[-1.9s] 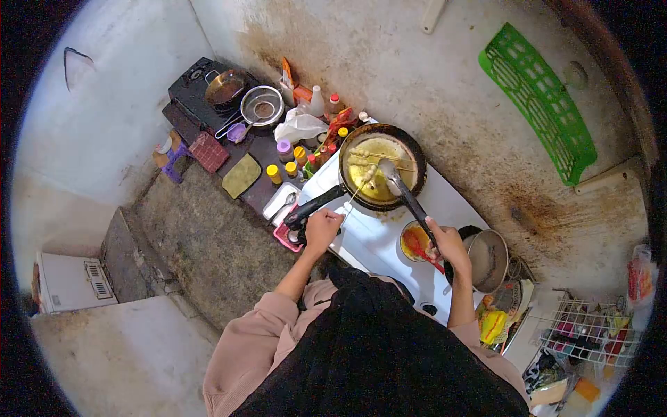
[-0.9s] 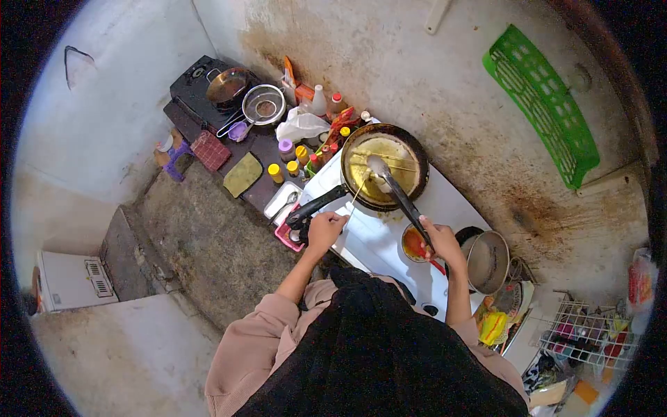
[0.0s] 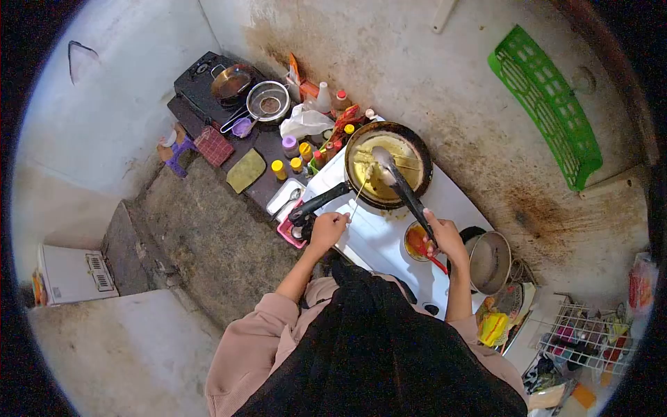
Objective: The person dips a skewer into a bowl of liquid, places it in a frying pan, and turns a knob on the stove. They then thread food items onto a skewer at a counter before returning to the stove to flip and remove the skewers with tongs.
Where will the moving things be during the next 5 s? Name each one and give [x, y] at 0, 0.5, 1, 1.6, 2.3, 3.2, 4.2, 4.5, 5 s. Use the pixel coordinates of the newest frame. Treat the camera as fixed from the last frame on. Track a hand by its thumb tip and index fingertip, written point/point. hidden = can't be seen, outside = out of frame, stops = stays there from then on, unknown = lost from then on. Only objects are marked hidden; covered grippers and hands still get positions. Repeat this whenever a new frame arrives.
black-handled metal tongs: [406, 191] [407, 189] [413, 192] [413, 193] [417, 193] [410, 197] [414, 188] [423, 186] [419, 194]
right hand: [428, 211]/[429, 238] [428, 211]/[428, 235] [434, 213]/[436, 240] [433, 212]/[435, 238] [437, 214]/[439, 239] [430, 217]/[433, 240] [436, 214]/[439, 238] [443, 210]/[450, 228] [437, 216]/[446, 235]

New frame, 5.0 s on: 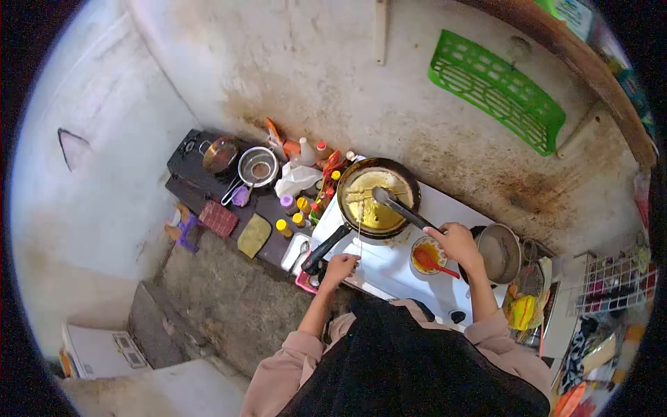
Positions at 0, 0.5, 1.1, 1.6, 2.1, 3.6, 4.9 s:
black-handled metal tongs: [409, 215] [416, 218] [417, 225] [417, 237] [519, 296] [536, 325] [536, 325]
bamboo skewer with food pieces: [360, 226] [367, 227] [360, 236] [363, 234] [407, 247] [452, 289] [409, 260]
left hand: [357, 256]/[359, 262] [357, 258]/[361, 259] [348, 257]/[354, 256] [350, 257]/[356, 258] [389, 278]/[393, 274] [440, 323]/[438, 324] [391, 273]/[385, 277]
right hand: [428, 229]/[443, 243] [426, 240]/[443, 250] [423, 246]/[438, 258] [427, 263]/[426, 281] [519, 333]/[501, 336] [530, 328]/[536, 323] [457, 261]/[450, 262]

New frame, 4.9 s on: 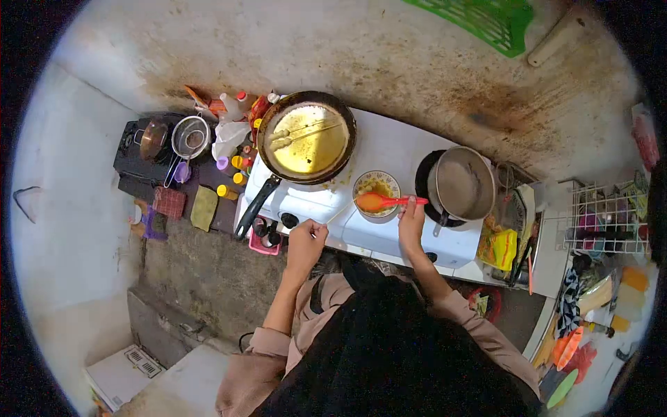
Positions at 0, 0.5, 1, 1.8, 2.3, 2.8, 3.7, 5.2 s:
red plastic spoon: [390, 202] [398, 184] [391, 202] [394, 197] [395, 186] [393, 194] [393, 196] [402, 186]
right hand: [412, 198]/[404, 199] [406, 187]/[403, 184] [413, 194]/[403, 197] [407, 191]/[402, 191] [406, 188]/[403, 185] [407, 191]/[404, 190] [405, 192]/[401, 193] [409, 188]/[408, 185]

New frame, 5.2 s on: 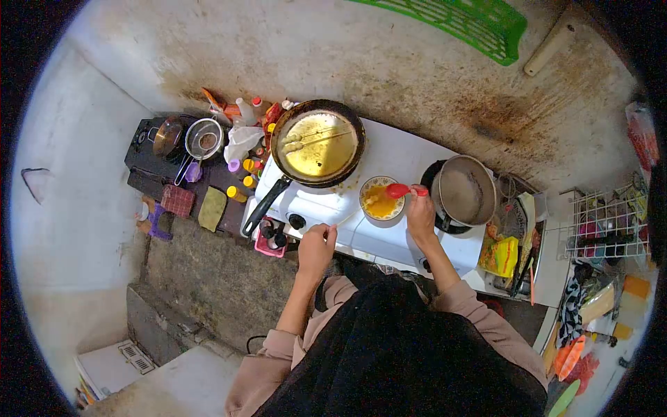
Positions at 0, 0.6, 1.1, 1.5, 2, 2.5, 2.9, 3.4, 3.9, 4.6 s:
red plastic spoon: [406, 190] [398, 198] [397, 188] [401, 195] [398, 203] stops
left hand: [334, 228]/[329, 234] [336, 227]/[330, 233] [336, 230]/[330, 235] [340, 230]/[338, 236] [347, 235]/[345, 238] [375, 268]/[370, 268] [377, 287]/[382, 282] [387, 323]/[372, 320] [418, 339]/[412, 332] [481, 350]/[471, 339]
right hand: [413, 190]/[412, 188] [418, 191]/[412, 194] [405, 191]/[403, 184] [406, 198]/[406, 193] [394, 212]/[401, 209] [394, 273]/[389, 270] [416, 316]/[415, 313] [407, 377]/[406, 374] [384, 405]/[383, 402] [437, 386]/[436, 382]

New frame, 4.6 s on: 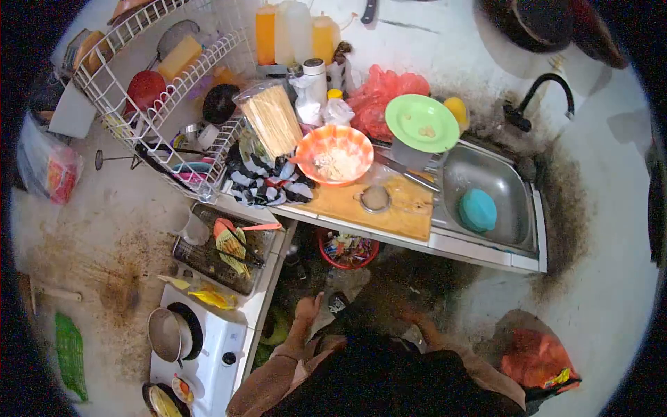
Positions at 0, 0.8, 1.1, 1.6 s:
left hand: [324, 297]/[314, 306] [340, 209]/[342, 215] [339, 176]/[331, 196] [280, 138]/[285, 155]
right hand: [393, 317]/[392, 313] [352, 212]/[342, 206] [365, 174]/[357, 167] [345, 142]/[341, 136]

